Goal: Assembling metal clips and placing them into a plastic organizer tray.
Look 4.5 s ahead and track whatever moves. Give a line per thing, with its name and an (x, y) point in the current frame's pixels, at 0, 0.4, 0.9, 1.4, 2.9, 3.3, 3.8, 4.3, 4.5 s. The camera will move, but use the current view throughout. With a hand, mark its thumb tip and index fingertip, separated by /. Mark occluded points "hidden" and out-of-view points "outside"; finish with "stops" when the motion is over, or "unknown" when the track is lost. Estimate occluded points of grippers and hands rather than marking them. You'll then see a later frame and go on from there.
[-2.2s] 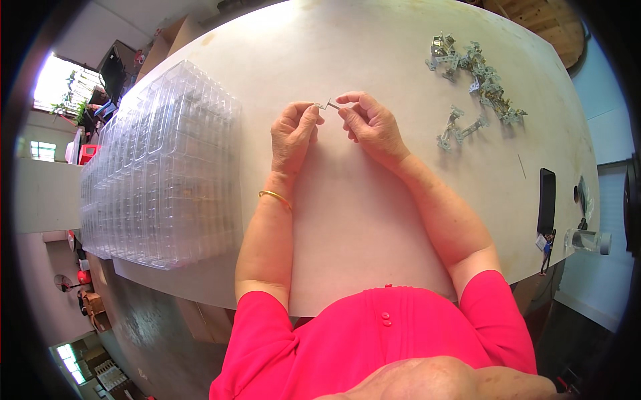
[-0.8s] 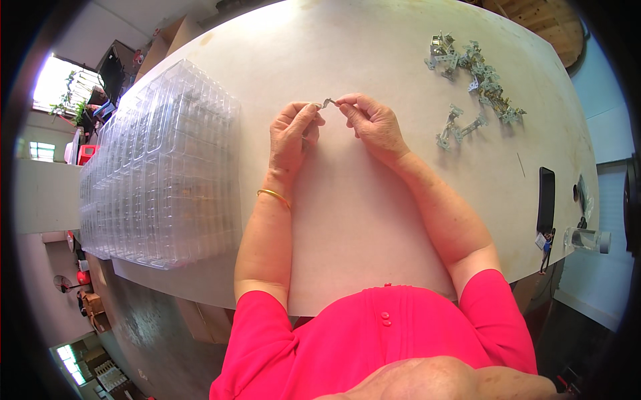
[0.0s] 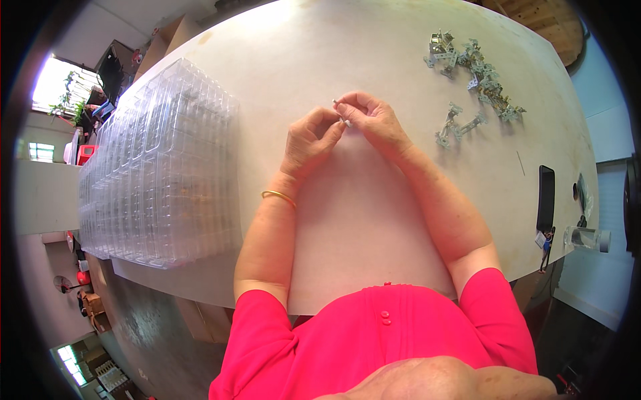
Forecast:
thin metal pin: (337, 103) (339, 102) (350, 90) (334, 103) (354, 83) (360, 84) (364, 81) (367, 78) (363, 85)
bent metal clip: (344, 120) (337, 112) (343, 109) (327, 92) (346, 99) (349, 104) (345, 98) (91, 179) (92, 173)
left hand: (341, 124)/(340, 119) (335, 117)/(331, 109) (333, 119)/(338, 106) (326, 111)/(317, 87) (336, 115)/(331, 100) (344, 117)/(338, 111) (336, 114)/(331, 109) (84, 173)/(87, 168) (84, 162)/(86, 164)
right hand: (342, 106)/(337, 107) (344, 101)/(339, 102) (356, 91)/(349, 91) (344, 106)/(339, 100) (361, 89)/(355, 86) (366, 90)/(361, 88) (379, 80)/(375, 75) (372, 83)/(366, 82) (367, 89)/(363, 87)

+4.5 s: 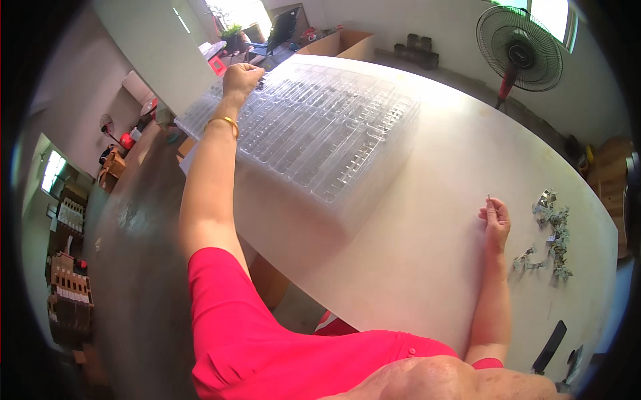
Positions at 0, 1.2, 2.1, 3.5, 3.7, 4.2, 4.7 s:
thin metal pin: (489, 198) (485, 205) (463, 201) (463, 199) (484, 190) (478, 194) (476, 197)
bent metal clip: (536, 265) (536, 265) (536, 265) (517, 203) (486, 197) (464, 188) (464, 192)
left hand: (264, 67)/(262, 70) (270, 79)/(266, 78) (480, 183)/(483, 174) (514, 200)/(511, 202) (484, 195)/(482, 193) (464, 197)/(460, 186) (462, 199)/(462, 187)
right hand: (490, 202)/(488, 200) (487, 209)/(485, 205) (465, 205)/(465, 202) (465, 196)/(464, 190) (484, 197)/(479, 193) (481, 201)/(478, 199) (478, 205)/(478, 201)

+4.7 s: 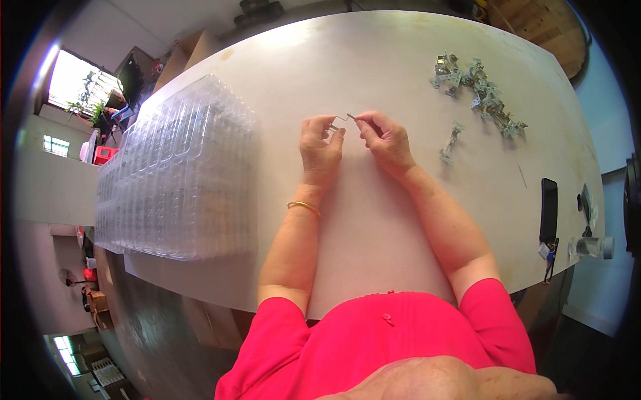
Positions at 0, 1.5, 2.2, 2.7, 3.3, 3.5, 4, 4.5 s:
thin metal pin: (353, 118) (361, 110) (352, 117) (349, 116) (364, 108) (357, 114) (370, 103) (366, 106)
bent metal clip: (337, 122) (341, 116) (334, 119) (341, 124) (349, 130) (346, 123) (348, 122) (345, 117)
left hand: (341, 129)/(332, 118) (345, 126)/(338, 116) (339, 127)/(332, 116) (342, 133)/(339, 119) (353, 139)/(351, 125) (346, 134)/(341, 122) (323, 120)/(331, 111) (330, 121)/(330, 109)
right hand: (360, 124)/(358, 120) (365, 115)/(364, 115) (360, 123)/(358, 121) (360, 123)/(352, 119) (366, 115)/(360, 116) (361, 120)/(358, 121) (371, 109)/(366, 110) (370, 112)/(363, 112)

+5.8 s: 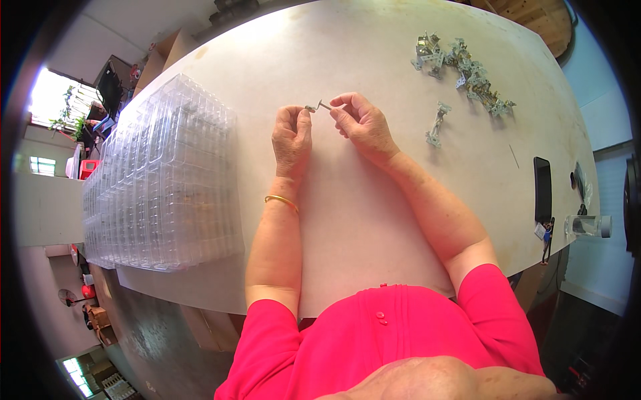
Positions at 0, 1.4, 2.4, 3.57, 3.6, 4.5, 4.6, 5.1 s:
thin metal pin: (327, 107) (335, 96) (320, 109) (328, 103) (329, 104) (345, 85) (343, 88) (330, 110)
bent metal clip: (311, 108) (315, 110) (319, 118) (320, 122) (319, 122) (322, 106) stops
left hand: (306, 112)/(305, 113) (308, 112)/(311, 116) (312, 119)/(314, 123) (323, 121)/(320, 116) (323, 121)/(320, 116) (320, 119)/(318, 113) (320, 117)/(317, 108) (319, 123)/(313, 108)
right hand: (334, 111)/(333, 107) (340, 101)/(336, 102) (334, 110)/(324, 111) (333, 107)/(329, 110) (333, 106)/(329, 110) (348, 91)/(343, 92) (348, 94)/(344, 96) (338, 113)/(337, 112)

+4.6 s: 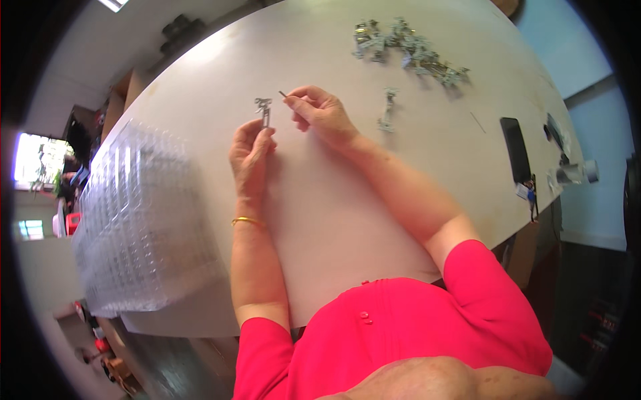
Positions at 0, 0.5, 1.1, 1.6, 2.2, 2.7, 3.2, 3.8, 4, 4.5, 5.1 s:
thin metal pin: (283, 96) (276, 120) (274, 126) (274, 104) (276, 98) (274, 96) (284, 102) (293, 101) (294, 102) (291, 103) (269, 119)
bent metal clip: (265, 115) (265, 118) (264, 120) (257, 117) (269, 113) (253, 121) (141, 209) (85, 267) (90, 262) (99, 259) hidden
left hand: (268, 130)/(264, 121) (269, 135)/(261, 122) (266, 136)/(256, 123) (260, 135)/(253, 125) (269, 133)/(264, 125) (253, 141)/(252, 136) (154, 236)/(145, 231) (89, 276)/(89, 277) (94, 269)/(93, 272) (102, 267)/(100, 267) (104, 248)/(99, 241)
right hand: (289, 100)/(286, 103) (284, 122)/(283, 121) (279, 127)/(278, 123) (278, 110)/(278, 109) (275, 101)/(272, 102) (276, 101)/(272, 98) (288, 105)/(285, 104) (299, 103)/(295, 104) (299, 104)/(295, 105) (297, 106)/(293, 106) (281, 120)/(277, 119)

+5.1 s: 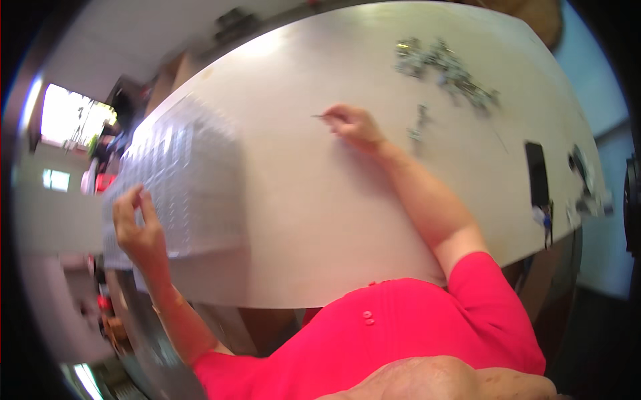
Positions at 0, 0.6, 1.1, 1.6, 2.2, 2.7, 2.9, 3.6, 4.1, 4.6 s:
thin metal pin: (319, 116) (310, 126) (305, 127) (315, 110) (359, 100) (346, 115) (346, 116) (341, 119) (357, 117) (353, 109)
bent metal clip: (419, 124) (419, 124) (409, 106) (325, 99) (322, 123) (331, 122) (332, 123) (331, 126) (352, 128) (332, 118)
left hand: (147, 193)/(144, 185) (414, 121)/(399, 114) (402, 108)/(392, 110) (315, 101)/(314, 99) (328, 124)/(322, 117) (338, 131)/(329, 122) (338, 132)/(329, 122) (337, 136)/(332, 123) (347, 138)/(347, 126) (338, 128)/(333, 120)
right hand: (330, 118)/(327, 117) (317, 128)/(316, 125) (311, 126)/(311, 124) (323, 114)/(322, 113) (366, 107)/(362, 108) (356, 122)/(354, 119) (356, 122)/(354, 120) (353, 125)/(350, 118) (361, 121)/(361, 121) (359, 115)/(357, 114)

